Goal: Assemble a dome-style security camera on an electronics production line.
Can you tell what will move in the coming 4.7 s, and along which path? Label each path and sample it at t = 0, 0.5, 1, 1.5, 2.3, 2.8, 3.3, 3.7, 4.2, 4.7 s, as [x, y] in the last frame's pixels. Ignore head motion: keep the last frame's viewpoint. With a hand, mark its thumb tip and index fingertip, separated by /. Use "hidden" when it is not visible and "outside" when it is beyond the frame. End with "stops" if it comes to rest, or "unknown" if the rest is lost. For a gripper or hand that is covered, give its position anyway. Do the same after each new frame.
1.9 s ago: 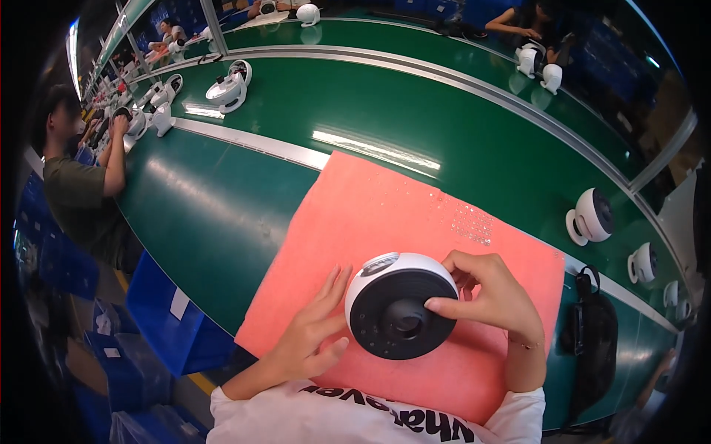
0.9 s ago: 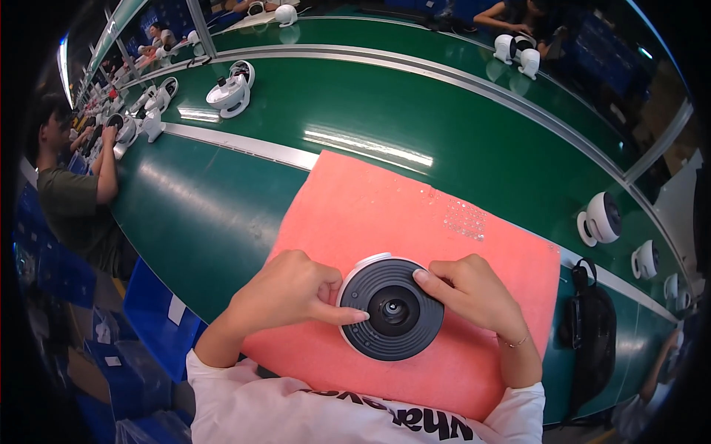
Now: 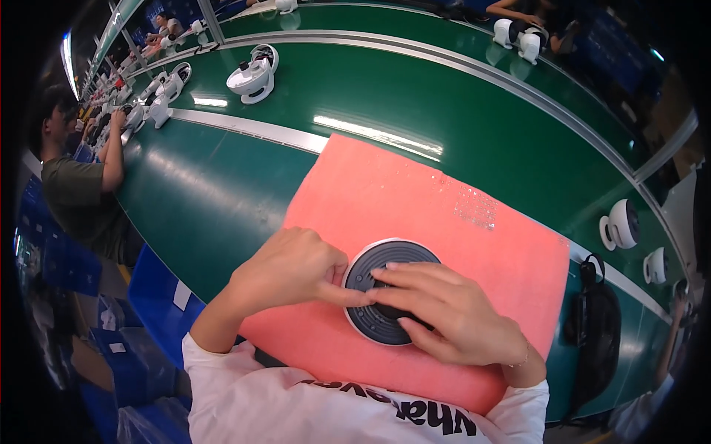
white dome camera with black face: [391, 291] [375, 289] [350, 291] [343, 239] [502, 99] [535, 127] stops
white dome camera with black face: [253, 75] [253, 75] [253, 75] [253, 75] [253, 75] [253, 75] [253, 75] [253, 75] [282, 64] [306, 82]
left hand: [366, 303]/[321, 285] [355, 302]/[308, 282] [342, 311]/[345, 263] [341, 279]/[346, 195] [395, 79]/[430, 100] [425, 174]/[432, 172] [423, 205]/[427, 204] [418, 208]/[419, 203] [287, 80]/[278, 89] [284, 58]/[293, 73]
right hand: [404, 322]/[380, 294] [407, 255]/[443, 273] [368, 281]/[387, 242] [358, 271]/[423, 167] [439, 148]/[491, 120] [520, 146]/[508, 155] [425, 174]/[417, 174] [421, 180]/[415, 180] [372, 206]/[374, 193] [333, 218]/[318, 174]

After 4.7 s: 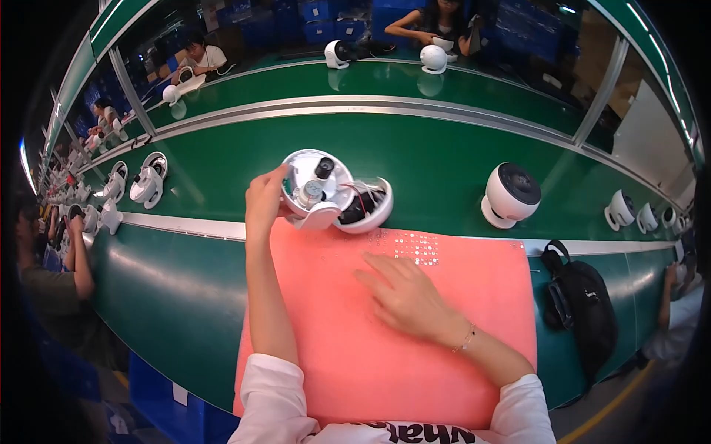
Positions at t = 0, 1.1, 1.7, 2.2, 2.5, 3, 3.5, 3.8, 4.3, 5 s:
white dome camera with black face: [328, 193] [296, 318] [274, 314] [244, 313] [222, 307] [206, 306] [189, 303] [180, 295] [159, 287] [142, 281]
left hand: [284, 164]/[287, 174] [369, 254]/[377, 258] [309, 348]/[309, 310] [303, 386]/[286, 328] [284, 365]/[263, 316] [256, 354]/[244, 324] [240, 365]/[215, 342] [232, 343]/[210, 330] [211, 325]/[194, 326] [191, 318]/[177, 319]
right hand: [380, 298]/[362, 270] [407, 326]/[393, 286] [373, 324]/[366, 290] [357, 366]/[357, 316] [326, 344]/[334, 301] [292, 318]/[312, 307] [275, 356]/[295, 323] [263, 286]/[296, 301] [222, 309]/[235, 284] [193, 325]/[179, 303]

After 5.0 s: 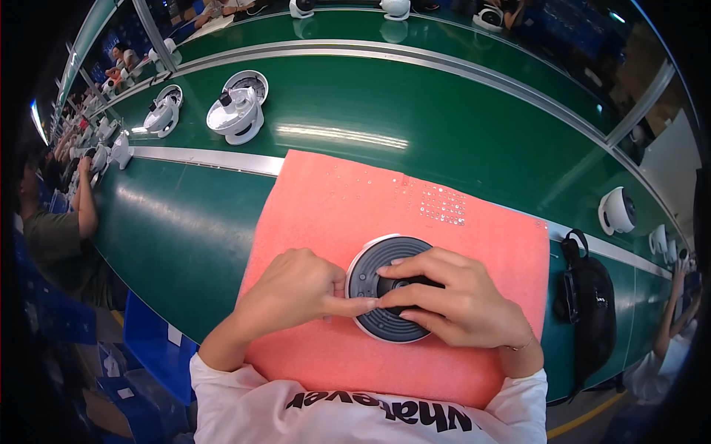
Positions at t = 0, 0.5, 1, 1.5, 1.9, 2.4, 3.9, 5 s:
white dome camera with black face: [394, 289] [351, 279] [327, 272] [311, 204] [314, 132] [309, 124] [377, 123] [257, 109]
white dome camera with black face: [238, 110] [238, 110] [238, 110] [238, 110] [238, 110] [238, 110] [253, 106] [198, 181]
left hand: [372, 307]/[325, 306] [342, 300]/[297, 299] [319, 288]/[329, 248] [303, 251]/[305, 159] [253, 117]/[306, 99] [258, 119]/[306, 102] [248, 121]/[254, 118] [212, 149]/[223, 154]
right hand: [404, 320]/[389, 297] [371, 313]/[359, 277] [343, 252]/[360, 228] [318, 226]/[371, 136] [298, 189]/[373, 108] [291, 178]/[361, 110] [394, 127]/[396, 132] [221, 202]/[227, 158]

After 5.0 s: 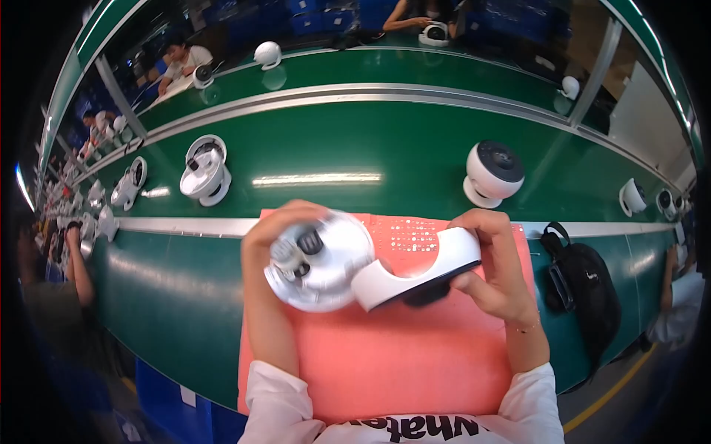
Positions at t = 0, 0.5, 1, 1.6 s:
white dome camera with black face: [350, 264] [370, 325] [347, 320] [322, 328]
left hand: [314, 219]/[328, 224] [345, 249]/[346, 241] [325, 347]/[297, 335] [308, 345]/[270, 346]
right hand: [437, 282]/[446, 230] [395, 333]/[380, 282] [360, 283]/[379, 279] [329, 352]/[324, 317]

